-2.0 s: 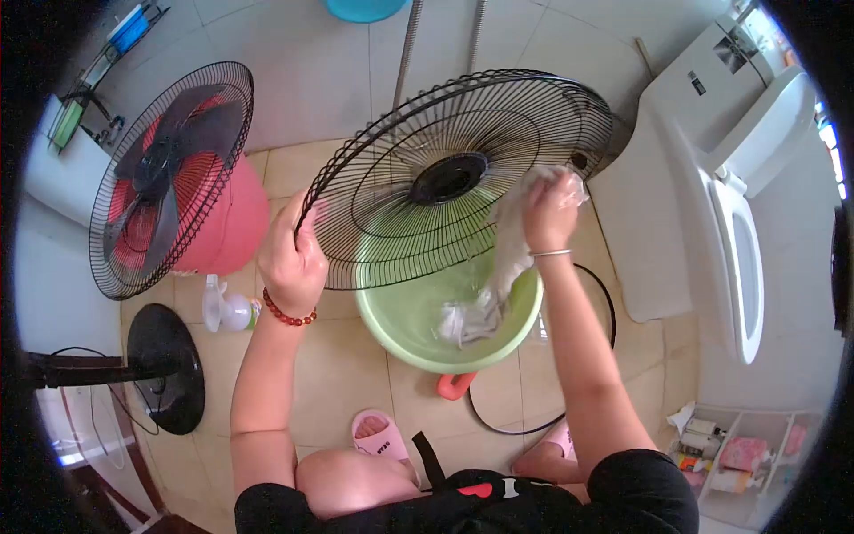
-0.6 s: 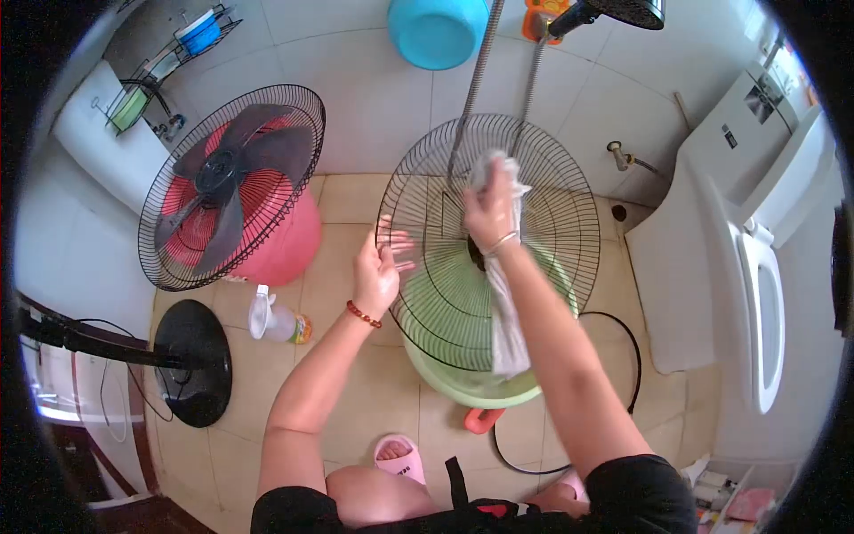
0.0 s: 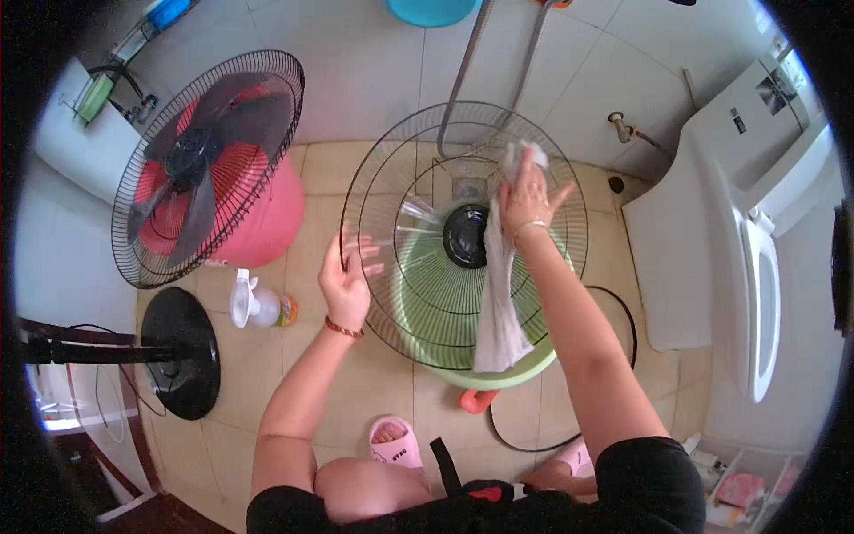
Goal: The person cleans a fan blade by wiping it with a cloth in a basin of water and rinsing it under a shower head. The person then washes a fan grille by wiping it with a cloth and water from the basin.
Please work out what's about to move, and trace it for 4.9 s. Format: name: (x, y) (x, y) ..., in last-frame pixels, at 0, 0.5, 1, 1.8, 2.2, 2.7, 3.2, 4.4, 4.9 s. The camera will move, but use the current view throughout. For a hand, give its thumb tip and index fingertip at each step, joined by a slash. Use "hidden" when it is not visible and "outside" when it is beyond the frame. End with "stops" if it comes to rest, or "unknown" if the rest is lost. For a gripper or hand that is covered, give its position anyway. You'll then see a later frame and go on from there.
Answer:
black wire fan grille with logo cap: (466, 236) (482, 231) (508, 215) (574, 314) (540, 253) (489, 191) (499, 199) (480, 193) (482, 192)
white cloth: (502, 267) (467, 259) (501, 346) (533, 335) (533, 335) (462, 326) (481, 343) (460, 335) (455, 229)
left hand: (356, 251)/(349, 225) (359, 240)/(352, 209) (362, 246)/(360, 222) (387, 262)/(372, 273) (321, 211)/(348, 227) (285, 175)/(319, 196) (321, 169)/(341, 208) (309, 169)/(327, 207) (316, 176)/(335, 212)
right hand: (508, 187)/(532, 151) (427, 232)/(433, 210) (538, 330)/(535, 324) (699, 308)/(708, 298) (679, 297)/(693, 276) (505, 310)/(501, 293) (503, 336)/(496, 323) (483, 343)/(476, 323) (473, 207)/(453, 145)

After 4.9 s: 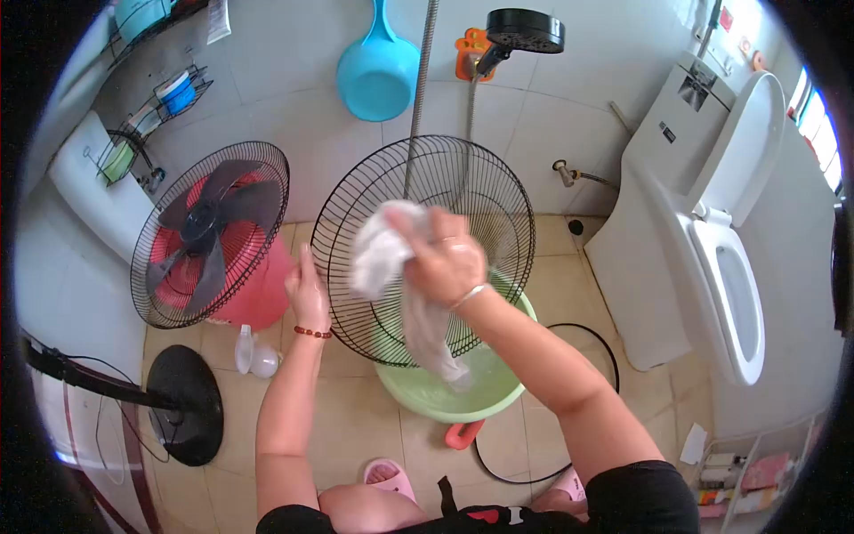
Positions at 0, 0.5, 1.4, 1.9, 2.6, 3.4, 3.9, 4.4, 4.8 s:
black wire fan grille with logo cap: (427, 250) (417, 245) (432, 248) (431, 253) (419, 250) (446, 246) (413, 254) (426, 265) (431, 241)
white cloth: (407, 280) (434, 376) (399, 261) (417, 355) (447, 366) (391, 237) (457, 314) (456, 371) (443, 368)
left hand: (302, 246)/(317, 274) (293, 258)/(308, 280) (305, 252)/(322, 280) (315, 245)/(330, 272) (301, 257)/(316, 283) (315, 256)/(327, 284) (298, 280)/(310, 309) (297, 261)/(314, 270) (300, 244)/(316, 252)
right hand: (415, 261)/(392, 216) (451, 378)/(454, 364) (365, 213)/(358, 180) (401, 384)/(383, 368) (464, 389)/(463, 376) (333, 238)/(334, 210) (503, 242)/(507, 248) (465, 361)/(463, 337) (476, 344)/(482, 340)

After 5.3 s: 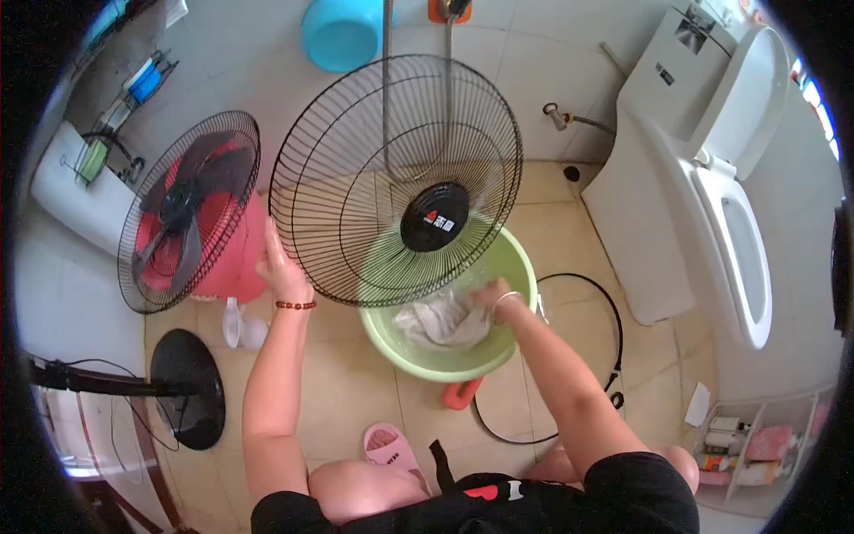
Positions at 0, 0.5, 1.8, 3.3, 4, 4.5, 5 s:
black wire fan grille with logo cap: (404, 188) (398, 188) (412, 213) (459, 281) (373, 238) (486, 244) (446, 249)
white cloth: (443, 320) (510, 289) (378, 201) (452, 270) (438, 300) (433, 311) (550, 168)
left hand: (265, 221)/(282, 232) (267, 216)/(281, 240) (289, 217)/(302, 243) (454, 262)/(419, 237) (284, 204)/(281, 173) (387, 208)/(389, 187) (332, 176)/(348, 185)
right hand: (471, 298)/(482, 290) (550, 289)/(549, 269) (360, 166)/(387, 108) (463, 239)/(432, 227) (440, 290)/(444, 272) (460, 250)/(453, 255) (551, 187)/(503, 144)

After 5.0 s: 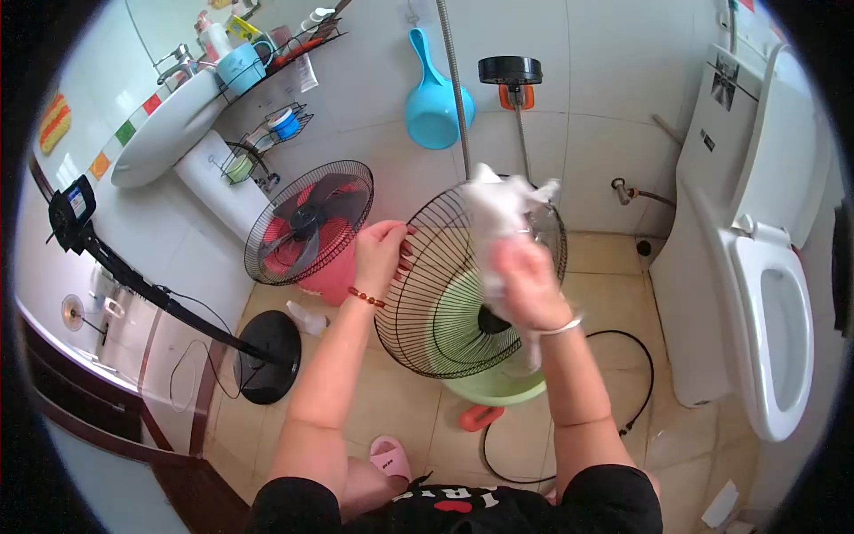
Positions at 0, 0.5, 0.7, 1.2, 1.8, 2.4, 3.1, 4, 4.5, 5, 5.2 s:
black wire fan grille with logo cap: (467, 284) (463, 277) (471, 271) (479, 272) (496, 274) (495, 270) (465, 257) (478, 261) (482, 261) (482, 275) (479, 272)
white cloth: (504, 234) (515, 267) (536, 285) (528, 230) (555, 321) (556, 328) (506, 350) (452, 319) (499, 378) (430, 215) (430, 263)
left hand: (401, 227)/(411, 234) (414, 229)/(407, 258) (404, 231)/(400, 258) (400, 234)/(398, 259) (414, 201)/(410, 239) (390, 216)/(396, 243) (361, 226)/(375, 247) (380, 219)/(381, 252) (378, 221)/(387, 249) (398, 225)/(405, 217) (399, 216)/(406, 221)
right hand: (494, 244)/(481, 218) (549, 204)/(546, 210) (547, 201)/(538, 201) (518, 193)/(520, 201) (593, 233)/(581, 241) (580, 245)/(576, 247) (509, 373)/(506, 356) (472, 343)/(464, 322) (494, 382)/(491, 370) (416, 227)/(417, 205) (413, 293)/(411, 281)

